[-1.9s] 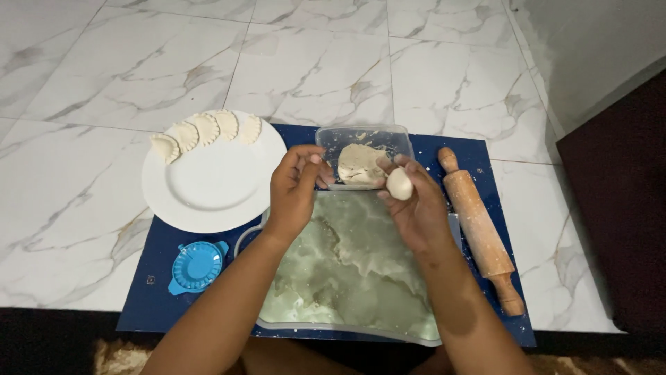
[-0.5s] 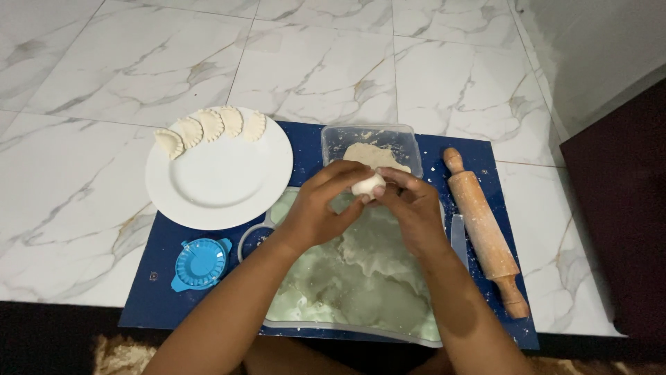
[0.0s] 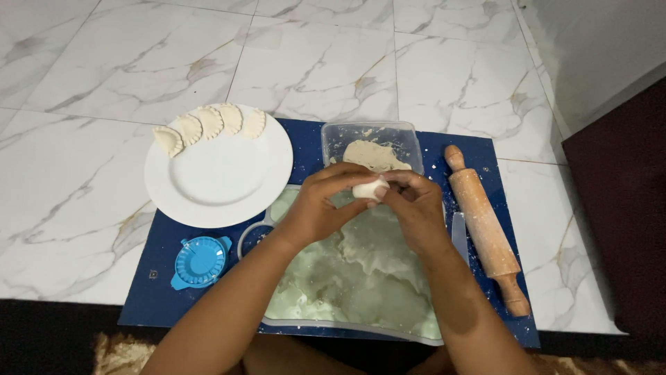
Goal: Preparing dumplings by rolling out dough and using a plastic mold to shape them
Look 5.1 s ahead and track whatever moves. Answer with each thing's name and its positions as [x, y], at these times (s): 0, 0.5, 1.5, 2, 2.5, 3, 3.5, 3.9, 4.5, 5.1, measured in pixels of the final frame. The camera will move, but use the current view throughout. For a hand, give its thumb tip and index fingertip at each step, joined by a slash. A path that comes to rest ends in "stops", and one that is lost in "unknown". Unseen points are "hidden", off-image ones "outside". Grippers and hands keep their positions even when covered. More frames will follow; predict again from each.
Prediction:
small piece of white dough: [370, 190] [371, 191] [380, 185] [410, 187] [424, 181] [431, 189] [426, 186] [414, 177] stops
small white dough ball: hidden hidden [359, 184] [355, 179] [354, 195] [339, 210] [320, 196] [321, 202] stops
left hand: [375, 198]/[379, 175] [376, 199]/[380, 175] [370, 192]/[371, 170] [364, 186]/[363, 163] [362, 204]/[370, 185] [337, 221]/[339, 210] [322, 202]/[318, 192] [324, 163]/[312, 171] [325, 157]/[315, 170] [327, 159]/[316, 171]
right hand: [375, 189]/[381, 177] [379, 189]/[382, 177] [390, 180]/[387, 172] [423, 160]/[404, 179] [443, 165]/[422, 168] [440, 155]/[434, 184] [444, 152]/[428, 180] [426, 161]/[411, 162] [419, 160]/[408, 156] [422, 155]/[406, 156]

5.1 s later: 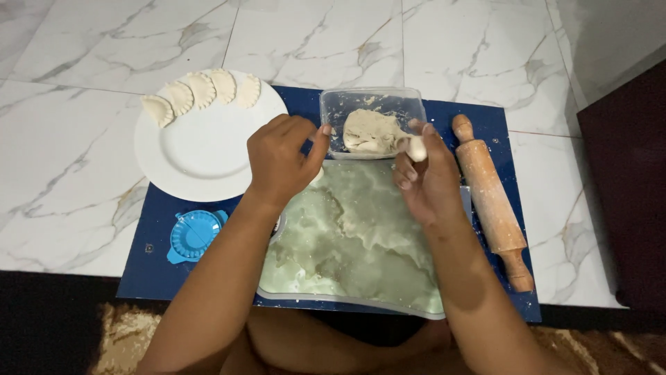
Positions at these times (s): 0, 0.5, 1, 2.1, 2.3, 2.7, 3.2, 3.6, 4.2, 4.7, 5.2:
small piece of white dough: [416, 149] [421, 143] [427, 149] [423, 150] [436, 156] [439, 153] [420, 140] [409, 140] [408, 172] [394, 172] [420, 179]
left hand: [325, 129]/[313, 143] [327, 129]/[315, 144] [327, 129]/[316, 144] [327, 127]/[315, 144] [324, 128]/[314, 144] [325, 131]/[314, 145] [343, 146]/[333, 141] [336, 147]/[334, 147] [336, 137]/[327, 124] [329, 133]/[323, 130] [330, 131]/[325, 129]
right hand: [428, 125]/[410, 127] [432, 130]/[417, 123] [435, 123]/[420, 125] [428, 129]/[417, 124] [445, 124]/[437, 150] [450, 126]/[437, 148] [431, 126]/[413, 121] [404, 139]/[408, 128] [404, 179]/[408, 165] [400, 179]/[397, 169] [432, 136]/[424, 176]

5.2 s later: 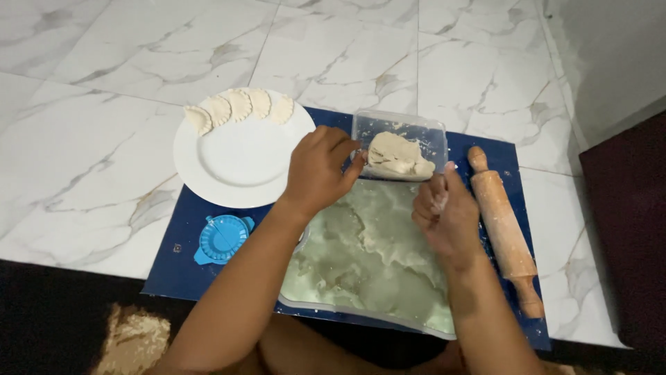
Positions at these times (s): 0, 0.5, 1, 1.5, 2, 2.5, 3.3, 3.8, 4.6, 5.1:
small piece of white dough: [439, 202] [442, 196] [438, 195] [418, 178] [401, 230] [401, 231] [397, 230] [399, 233] [401, 235] [409, 230]
right hand: [452, 163]/[444, 199] [455, 165]/[437, 190] [452, 163]/[436, 192] [423, 181]/[416, 165] [393, 257]/[400, 225] [379, 282]/[394, 233] [373, 267]/[393, 226] [376, 281]/[393, 232] [409, 240]/[406, 210] [414, 240]/[398, 226]

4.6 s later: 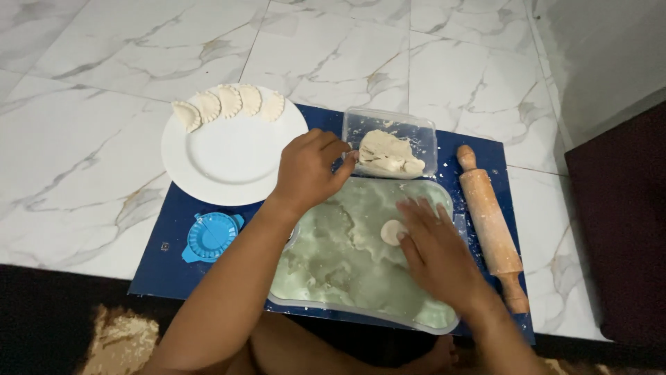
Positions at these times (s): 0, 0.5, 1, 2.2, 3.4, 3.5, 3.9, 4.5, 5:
wooden rolling pin: [491, 223] [491, 223] [491, 223] [491, 223] [473, 219] [431, 224] [406, 202] [402, 219] [404, 236]
left hand: [354, 152]/[348, 150] [353, 153]/[347, 151] [353, 154]/[349, 155] [353, 152]/[347, 154] [370, 144]/[368, 135] [396, 164]/[394, 154] [380, 187]/[373, 179] [380, 221]/[377, 199] [378, 259]/[385, 220]
right hand: [401, 238]/[398, 208] [406, 237]/[390, 224] [377, 294]/[393, 246] [400, 256]/[391, 223] [485, 262]/[489, 214] [452, 249]/[448, 211] [425, 219]/[411, 194] [414, 210]/[410, 204] [416, 239]/[412, 221]

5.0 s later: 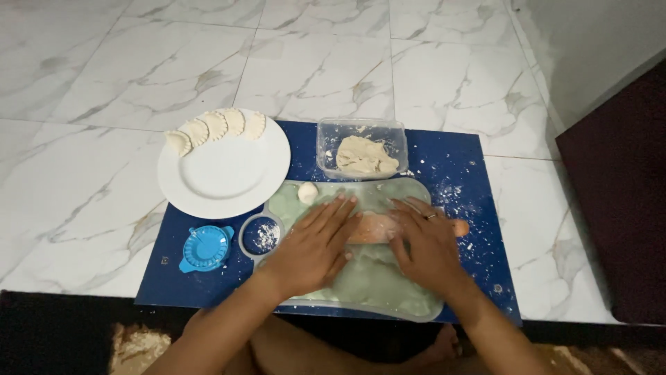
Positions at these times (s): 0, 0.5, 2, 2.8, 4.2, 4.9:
small piece of white dough: [370, 222] [373, 222] [362, 232] [362, 232] [372, 237] [369, 231]
wooden rolling pin: [375, 229] [382, 251] [373, 208] [375, 234] [382, 268] [376, 219]
left hand: [353, 253]/[357, 216] [364, 220]/[370, 197] [346, 194]/[337, 193] [344, 239]/[355, 203] [365, 226]/[363, 219] [349, 212]/[341, 205]
right hand: [392, 232]/[387, 216] [397, 269]/[397, 255] [393, 192]/[385, 198] [402, 232]/[394, 214] [408, 289]/[400, 275] [404, 230]/[395, 209]

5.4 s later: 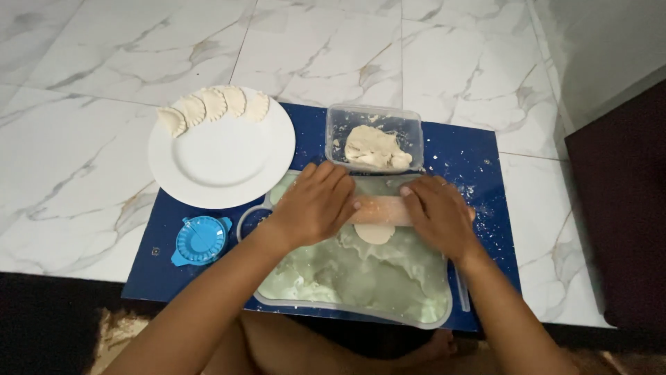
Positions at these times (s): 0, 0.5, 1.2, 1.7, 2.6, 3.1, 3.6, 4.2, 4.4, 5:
small piece of white dough: [375, 231] [375, 231] [375, 231] [382, 233] [395, 255] stops
wooden rolling pin: [379, 210] [385, 234] [392, 263] [398, 293] [392, 289] [395, 227] [396, 257] [398, 277] [399, 285] [397, 308]
left hand: [359, 201]/[343, 196] [362, 245]/[365, 214] [369, 245]/[369, 213] [367, 219]/[358, 220] [374, 254]/[372, 232] [368, 211]/[354, 207] [367, 255]/[366, 232] [363, 288]/[377, 254] [360, 305]/[377, 269] [391, 248]/[382, 232]
right hand: [404, 194]/[400, 193] [414, 236]/[404, 215] [417, 294]/[419, 267] [423, 303]/[417, 281] [413, 314]/[412, 271] [420, 208]/[414, 213] [422, 249]/[414, 231] [433, 292]/[421, 260] [433, 308]/[424, 268] [423, 326]/[418, 313]

